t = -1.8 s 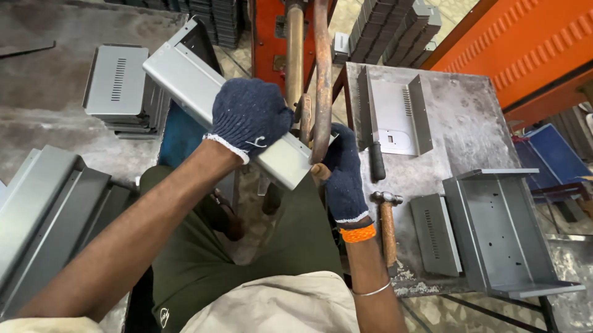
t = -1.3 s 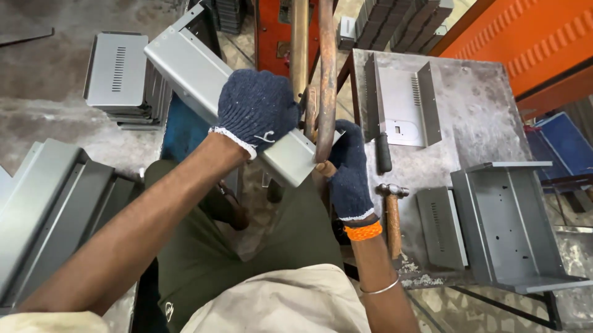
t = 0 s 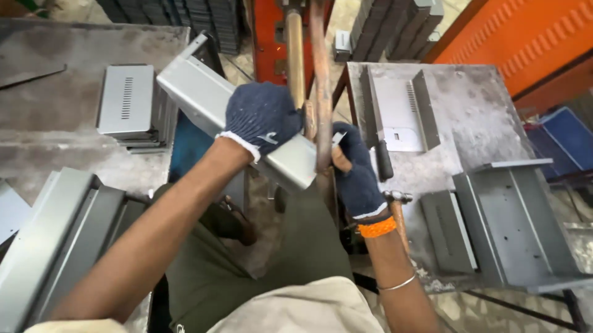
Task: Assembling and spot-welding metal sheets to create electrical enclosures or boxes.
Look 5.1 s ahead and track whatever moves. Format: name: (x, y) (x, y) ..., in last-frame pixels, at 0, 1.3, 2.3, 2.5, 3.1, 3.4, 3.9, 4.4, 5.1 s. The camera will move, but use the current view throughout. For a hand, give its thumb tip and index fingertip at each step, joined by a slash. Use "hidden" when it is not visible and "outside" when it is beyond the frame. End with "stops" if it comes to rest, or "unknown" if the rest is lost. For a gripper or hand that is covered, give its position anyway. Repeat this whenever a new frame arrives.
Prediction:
gray metal enclosure with end panels: (236, 118) (242, 226) (273, 235) (281, 242) (302, 258) (335, 272) (540, 217) (570, 231) (539, 238)
wooden-handled ball-peen hammer: (399, 222) (406, 241) (406, 221) (409, 226) (411, 231) stops
left hand: (295, 117)/(281, 115) (277, 185)/(271, 191) (317, 209)/(306, 226) (323, 215)/(314, 234) (339, 232)/(328, 241) (381, 256)/(365, 276) (523, 328)/(540, 303) (424, 289)/(439, 277) (305, 216)/(305, 227)
right hand: (334, 145)/(336, 127) (408, 223)/(406, 221) (402, 230)/(407, 204) (390, 230)/(393, 206) (409, 302)/(390, 197) (459, 248)/(412, 220) outside (504, 214)/(521, 217) (384, 150)/(382, 164)

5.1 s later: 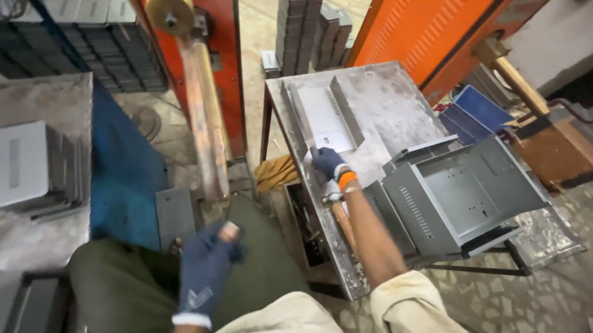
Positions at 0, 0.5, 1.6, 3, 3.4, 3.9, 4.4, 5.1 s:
flat file with black handle: (307, 134) (222, 201) (230, 211) (284, 197) (302, 144) (288, 143) stops
left hand: (231, 231)/(236, 241) (186, 124)/(202, 124) (211, 124)/(233, 125) (170, 132)/(180, 125) (161, 178)/(172, 187) (68, 209)/(73, 203) outside (90, 254)/(81, 220)
right hand: (313, 149)/(316, 164) (256, 292)/(242, 243) (243, 262)/(232, 264) (284, 229)/(289, 232) (306, 161)/(309, 151) (269, 203)/(270, 194) (170, 260)/(167, 245) (98, 264)/(52, 189)

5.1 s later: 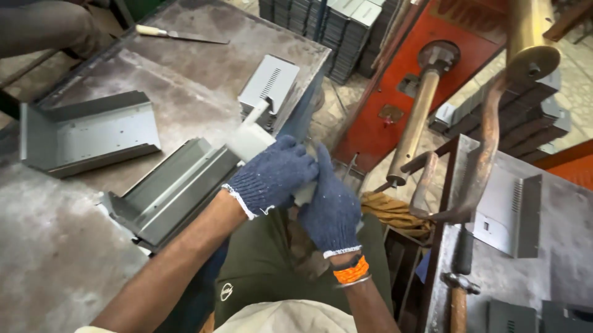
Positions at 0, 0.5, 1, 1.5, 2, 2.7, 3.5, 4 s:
gray folded metal enclosure body: (278, 166) (339, 161) (346, 160) (359, 190) outside (547, 272) (526, 278) (537, 295)
small gray vented end panel: (269, 83) (280, 80) (287, 72) (270, 157) (283, 181) (336, 227) (349, 220) (372, 220)
left hand: (293, 198)/(309, 173) (308, 98)/(296, 90) (274, 75)/(273, 77) (221, 155)/(252, 145) (272, 179)/(294, 169) (327, 224)/(354, 226) (348, 213)/(357, 220) (389, 204)/(384, 215)
right hand: (299, 212)/(323, 146) (332, 200)/(363, 186) (334, 196)/(368, 185) (330, 210)/(371, 204) (456, 227)/(536, 238) (525, 284)/(506, 272) (447, 283)/(455, 277) (453, 295)/(442, 275)

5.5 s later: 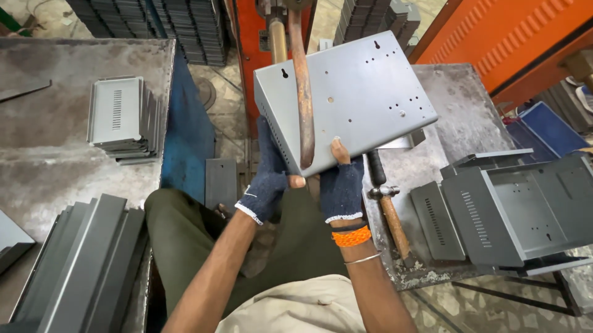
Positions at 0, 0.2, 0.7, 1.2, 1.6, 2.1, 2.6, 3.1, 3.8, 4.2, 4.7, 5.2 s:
gray folded metal enclosure body: (345, 102) (350, 107) (342, 116) (326, 117) (331, 113) (337, 111) (334, 112) (341, 112) (344, 110) (343, 111) (345, 109) (345, 104)
small gray vented end panel: (275, 130) (279, 132) (292, 176) (313, 187) (319, 184) (324, 183) (323, 184) (326, 183) (329, 185) (329, 184) (329, 186) (337, 179)
left hand: (304, 185)/(259, 117) (304, 186)/(264, 118) (256, 136)/(224, 114) (259, 159)/(272, 138) (267, 155)/(280, 142) (275, 152)/(288, 143) (277, 154)/(287, 140) (277, 153)/(289, 142) (279, 152)/(292, 141) (277, 153)/(291, 141) (275, 148)/(289, 138) (293, 160)/(295, 139)
right hand: (333, 135)/(338, 131) (334, 137)/(341, 135) (351, 154)/(360, 143) (361, 132)/(357, 128) (368, 135)/(362, 125) (376, 136)/(370, 124) (375, 136)/(367, 126) (377, 136)/(373, 126) (378, 140)/(378, 133) (378, 138)/(375, 130) (385, 144)/(379, 136) (388, 132)/(385, 121)

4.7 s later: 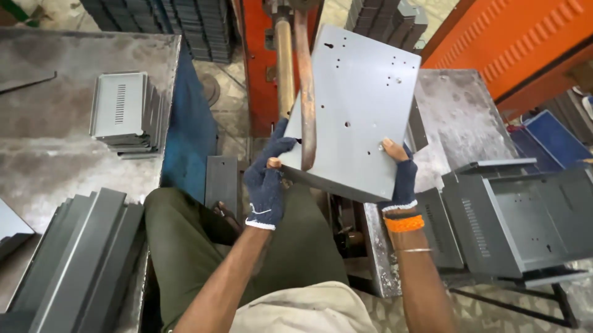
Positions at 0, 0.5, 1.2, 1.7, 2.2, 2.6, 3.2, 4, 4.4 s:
gray folded metal enclosure body: (352, 111) (352, 105) (345, 104) (321, 106) (295, 103) (333, 112) (344, 154) (372, 153) (372, 152)
small gray vented end panel: (334, 187) (342, 180) (344, 179) (309, 182) (274, 175) (319, 182) (288, 164) (292, 168) (293, 168)
left hand: (282, 149)/(296, 138) (299, 161)/(302, 139) (316, 177)/(271, 134) (273, 178)/(245, 137) (237, 161)/(216, 137) (287, 169)/(243, 135) (305, 150)/(289, 118) (307, 183)/(292, 136) (306, 180)/(294, 130)
right hand: (391, 146)/(385, 138) (394, 134)/(391, 124) (390, 130)/(382, 125) (361, 136)/(357, 123) (333, 130)/(337, 116) (368, 154)/(367, 146) (325, 125)/(336, 146) (336, 137)/(346, 141) (339, 141)/(345, 141)

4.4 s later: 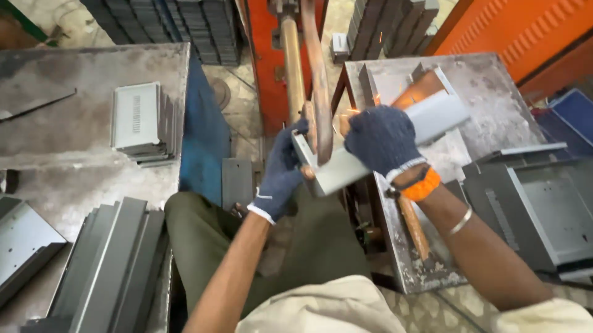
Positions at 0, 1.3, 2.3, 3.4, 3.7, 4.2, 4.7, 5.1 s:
wooden-handled ball-peen hammer: (411, 224) (411, 224) (411, 224) (411, 224) (411, 224) (411, 224) (411, 224) (411, 210)
gray folded metal enclosure body: (385, 141) (343, 219) (244, 139) (244, 132) (244, 131) (251, 128) (254, 141) (251, 200)
small gray vented end panel: (305, 162) (303, 228) (330, 168) hidden hidden hidden hidden (336, 198)
left hand: (318, 173)/(303, 124) (212, 200)/(249, 187) (302, 139)/(288, 139) (304, 139)/(292, 136) (305, 130)/(292, 131) (309, 125)/(297, 120) (308, 136)/(296, 133) (301, 179)/(287, 190)
right hand: (349, 132)/(355, 132) (370, 187)/(375, 227) (319, 179)/(334, 122) (333, 172)/(340, 135) (341, 151)/(330, 128) (368, 132)/(339, 128) (344, 149)/(339, 136) (395, 209)/(413, 203)

